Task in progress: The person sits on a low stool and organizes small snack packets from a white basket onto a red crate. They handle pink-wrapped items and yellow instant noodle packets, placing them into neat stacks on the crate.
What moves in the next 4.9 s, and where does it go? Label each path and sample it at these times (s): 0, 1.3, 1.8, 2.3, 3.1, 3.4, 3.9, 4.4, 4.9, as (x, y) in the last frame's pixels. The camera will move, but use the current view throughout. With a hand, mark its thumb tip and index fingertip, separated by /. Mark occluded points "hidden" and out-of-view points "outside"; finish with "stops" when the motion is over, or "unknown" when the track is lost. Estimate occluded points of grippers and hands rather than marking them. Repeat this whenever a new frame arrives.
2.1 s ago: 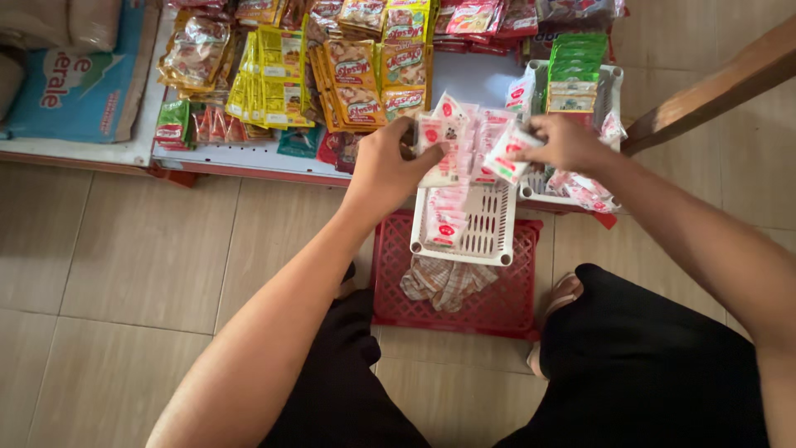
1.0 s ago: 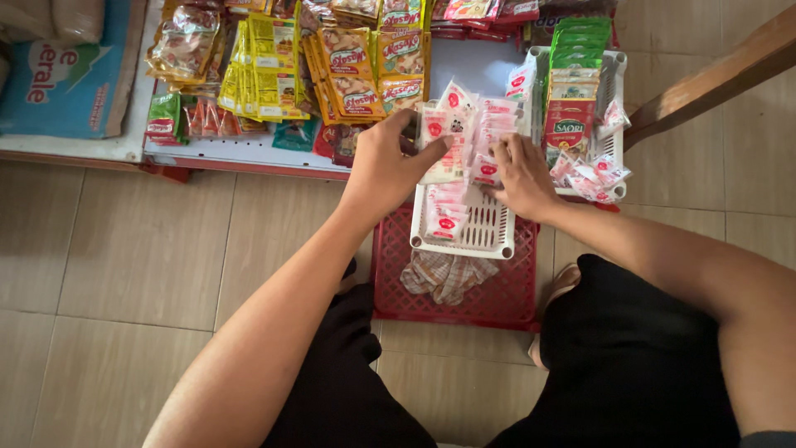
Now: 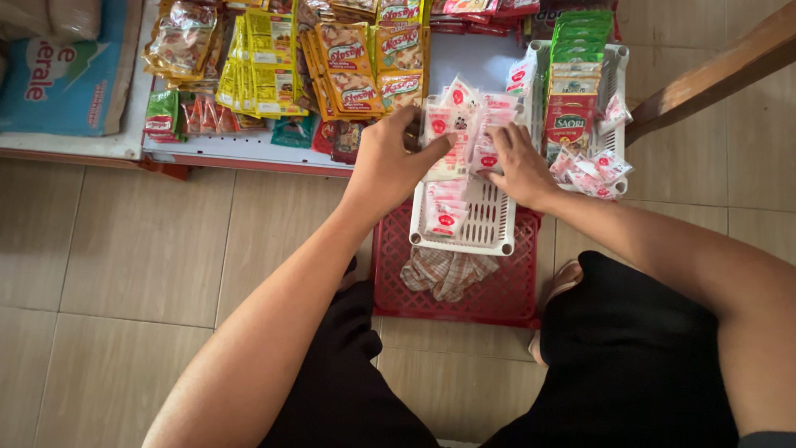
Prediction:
white and red seasoning sachet: (486, 158) hidden (498, 171) stops
stack of white and red seasoning sachets: (449, 134) (535, 145) (503, 121) (529, 131) (510, 129) (531, 150) (567, 130) (546, 133) (534, 137)
left hand: (449, 141)/(429, 126) (535, 175)/(502, 130) (472, 124)/(487, 125) (501, 142)/(498, 130) (514, 166)/(479, 123) (530, 198)/(507, 130) (547, 216)/(527, 120) (499, 148)/(490, 133) (504, 154)/(488, 147)
right hand: (486, 175)/(490, 131) (551, 202)/(545, 169) (588, 175)/(581, 141) (571, 178)/(566, 142) (543, 184)/(549, 145) (545, 180)/(539, 152) (562, 158)/(562, 124) (566, 160)/(562, 126) (566, 151)/(563, 125)

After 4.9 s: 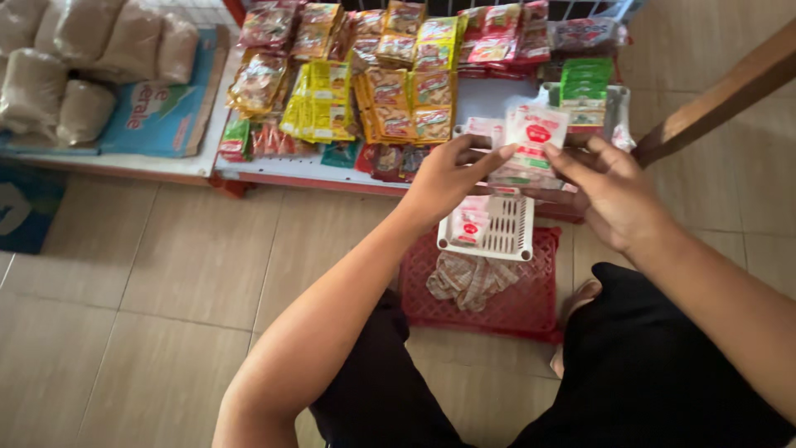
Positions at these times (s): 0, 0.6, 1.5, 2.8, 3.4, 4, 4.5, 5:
stack of white and red seasoning sachets: (531, 144) (531, 144) (466, 110) (486, 113) (509, 112) (515, 151) (498, 148) (507, 142)
white and red seasoning sachet: hidden hidden (577, 124) (509, 179) (510, 186) stops
white and red seasoning sachet: hidden hidden hidden hidden hidden (535, 167) (533, 145) (516, 149)
left hand: (506, 153)/(495, 154) (512, 162)/(489, 158) (459, 118)/(436, 116) (475, 122)/(457, 108) (495, 122)/(476, 116) (510, 157)/(493, 141) (493, 135)/(491, 149) (504, 128)/(488, 129)
right hand: (557, 154)/(555, 138) (566, 148)/(558, 142) (571, 135)/(588, 112) (513, 196)/(519, 160) (577, 118)/(588, 96) (562, 152)/(555, 144) (560, 143)/(553, 131) (540, 162)/(533, 161)

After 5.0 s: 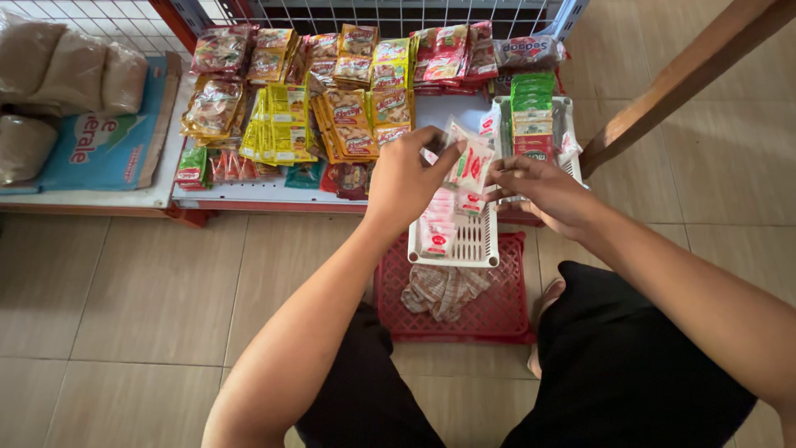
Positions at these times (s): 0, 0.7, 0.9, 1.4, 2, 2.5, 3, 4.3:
stack of white and red seasoning sachets: (465, 159) (464, 162) (470, 160) (434, 147) (437, 143) (464, 142) stops
white and red seasoning sachet: (474, 165) (486, 168) (489, 165) (511, 143) (490, 206) (481, 205) (480, 203) hidden
left hand: (461, 146)/(446, 147) (461, 157)/(441, 162) (466, 158)/(447, 155) (439, 151)/(414, 141) (441, 145)/(418, 131) (465, 148)/(449, 136) (463, 147)/(445, 136) (463, 153)/(448, 142)
right hand: (499, 174)/(493, 173) (510, 165)/(496, 160) (503, 168)/(489, 158) (517, 159)/(515, 134) (495, 210)/(492, 189) (485, 216)/(481, 187) (487, 214)/(492, 176) (487, 216)/(483, 186)

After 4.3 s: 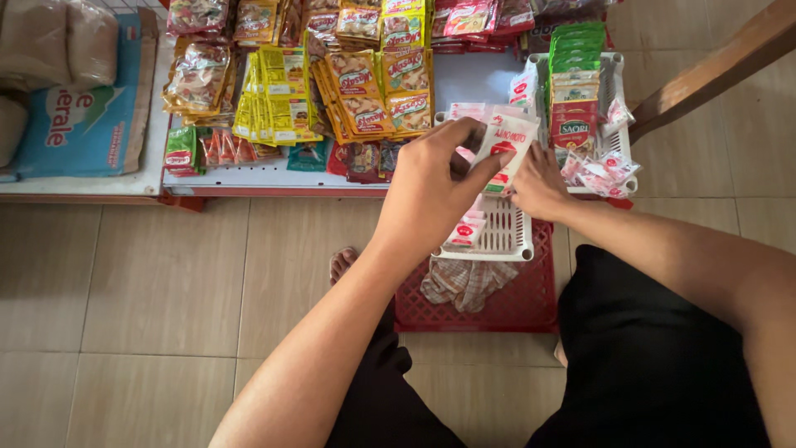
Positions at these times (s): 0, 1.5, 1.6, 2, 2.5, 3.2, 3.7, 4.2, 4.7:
stack of white and red seasoning sachets: hidden hidden hidden (790, 373) (716, 345) (647, 292) (537, 198) (519, 195) (535, 196)
bunch of white and red seasoning sachets: (613, 168) (613, 168) (613, 168) (613, 168) (613, 168) (613, 168) (613, 168) (613, 168) (627, 157)
left hand: (505, 158)/(484, 141) (532, 175)/(505, 146) (539, 190)/(516, 154) (524, 179)/(520, 167) (502, 166)/(517, 182) (515, 197)/(498, 156) (527, 156)/(503, 128) (529, 158)/(513, 133) (531, 160)/(523, 141)
right hand: (513, 197)/(509, 163) (605, 187)/(592, 135) (593, 208)/(588, 158) (591, 173)/(572, 177) (581, 190)/(564, 177) (546, 199)/(536, 166) (536, 193)/(536, 182) (517, 192)/(536, 167) (569, 145)/(587, 116)

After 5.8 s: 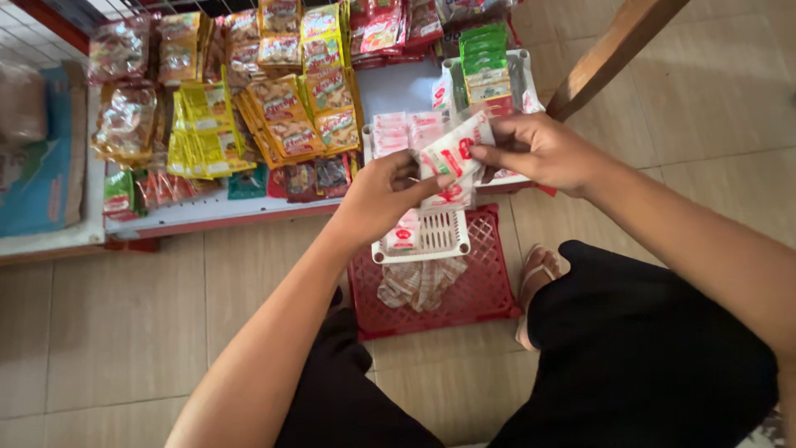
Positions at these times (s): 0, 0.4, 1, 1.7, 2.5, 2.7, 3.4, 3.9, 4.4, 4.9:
bunch of white and red seasoning sachets: (455, 154) (420, 98) (392, 131) hidden hidden hidden hidden (301, 325) hidden (350, 299)
small pile of pink and white sachets: (509, 160) (509, 160) (499, 156) (487, 187) (452, 165) (450, 167) hidden hidden hidden hidden
left hand: (448, 183)/(438, 178) (424, 169)/(412, 159) (420, 180)/(395, 178) (412, 181)/(410, 170) (433, 188)/(434, 153) (432, 184)/(429, 163) (426, 194)/(404, 187) (398, 151)/(406, 145) (411, 170)/(383, 151) (416, 176)/(381, 172)
right hand: (478, 155)/(468, 157) (499, 135)/(494, 122) (496, 163)/(487, 162) (524, 147)/(507, 126) (483, 135)/(468, 116) (478, 142)/(465, 130) (481, 146)/(478, 139) (485, 132)/(479, 137) (460, 154)/(451, 149) (448, 159)/(444, 162)

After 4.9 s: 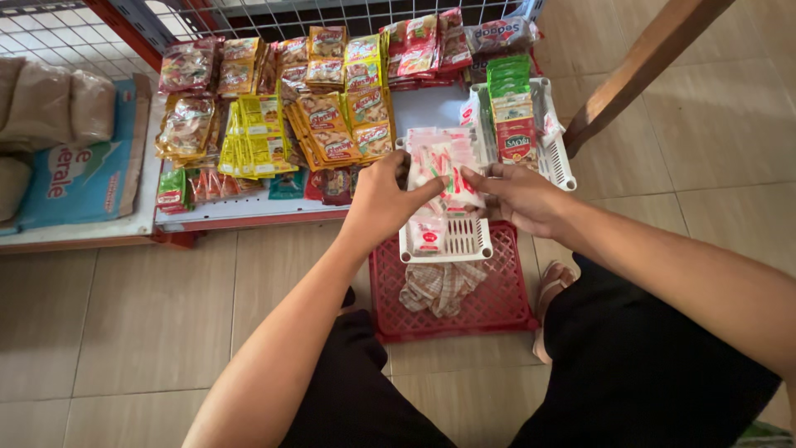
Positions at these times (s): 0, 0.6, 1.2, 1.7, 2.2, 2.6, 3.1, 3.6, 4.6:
bunch of white and red seasoning sachets: (440, 177) (417, 147) (443, 144) (423, 142) (453, 156) (451, 177) (437, 160) (412, 149) (425, 151)
white and red seasoning sachet: (463, 182) (481, 154) (469, 212) (457, 209) (457, 209) (457, 209) (457, 209) (457, 209) hidden
white and red seasoning sachet: hidden hidden hidden hidden hidden (462, 184) (455, 164) (470, 136) (462, 219)
left hand: (442, 183)/(411, 180) (425, 162)/(393, 164) (440, 165)/(415, 153) (419, 159)/(402, 146) (448, 179)/(435, 166) (428, 160)/(427, 173) (416, 145)/(422, 167) (403, 153)/(388, 138) (421, 153)/(406, 146)
right hand: (470, 172)/(467, 176) (483, 164)/(485, 143) (474, 219)/(463, 202) (459, 179)/(468, 152) (490, 169)/(492, 139) (480, 174)/(472, 150) (477, 210)/(476, 179) (484, 130)/(481, 117) (461, 217)/(473, 177)

